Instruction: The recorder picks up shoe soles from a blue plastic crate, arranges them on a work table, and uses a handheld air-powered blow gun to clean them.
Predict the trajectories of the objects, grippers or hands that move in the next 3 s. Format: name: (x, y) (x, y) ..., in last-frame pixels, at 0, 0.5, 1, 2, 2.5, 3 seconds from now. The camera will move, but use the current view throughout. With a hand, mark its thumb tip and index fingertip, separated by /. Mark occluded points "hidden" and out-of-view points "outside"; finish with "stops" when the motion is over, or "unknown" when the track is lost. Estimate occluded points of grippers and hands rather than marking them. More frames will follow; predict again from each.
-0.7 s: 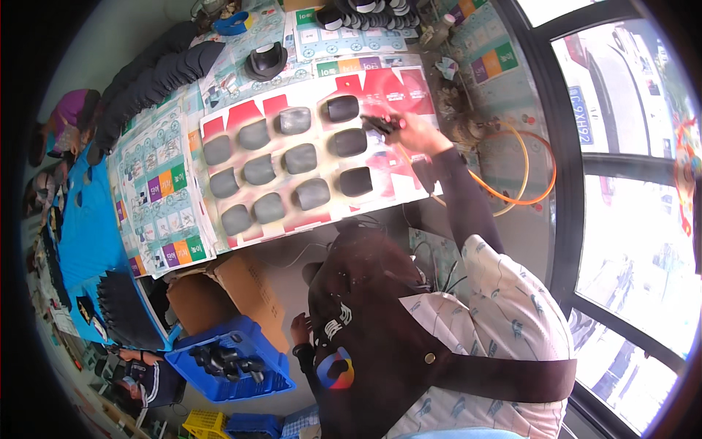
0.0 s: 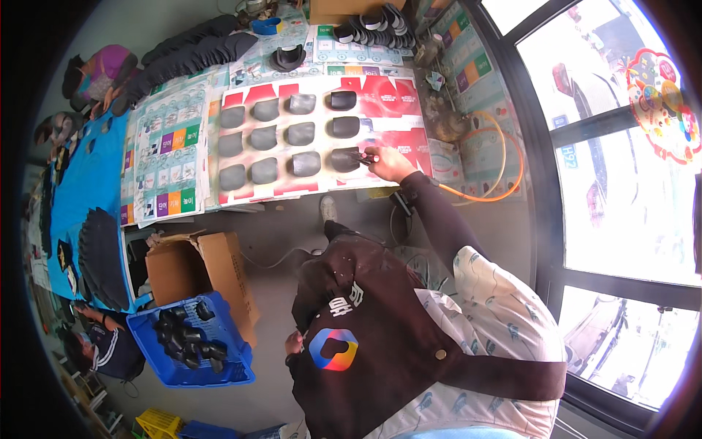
black air spray gun with orange hose: (365, 158) (361, 162) (359, 162) (364, 172) (371, 161) (348, 136)
left hand: (300, 329)/(296, 322) (304, 325)/(301, 318) (304, 326)/(302, 319) (301, 323)/(301, 318) (302, 326)/(303, 323) (296, 308)/(295, 303)
right hand: (369, 160)/(366, 156) (369, 164)/(366, 159) (367, 164)/(360, 162) (375, 171)/(371, 170) (377, 163)/(376, 160) (360, 137)/(359, 139)

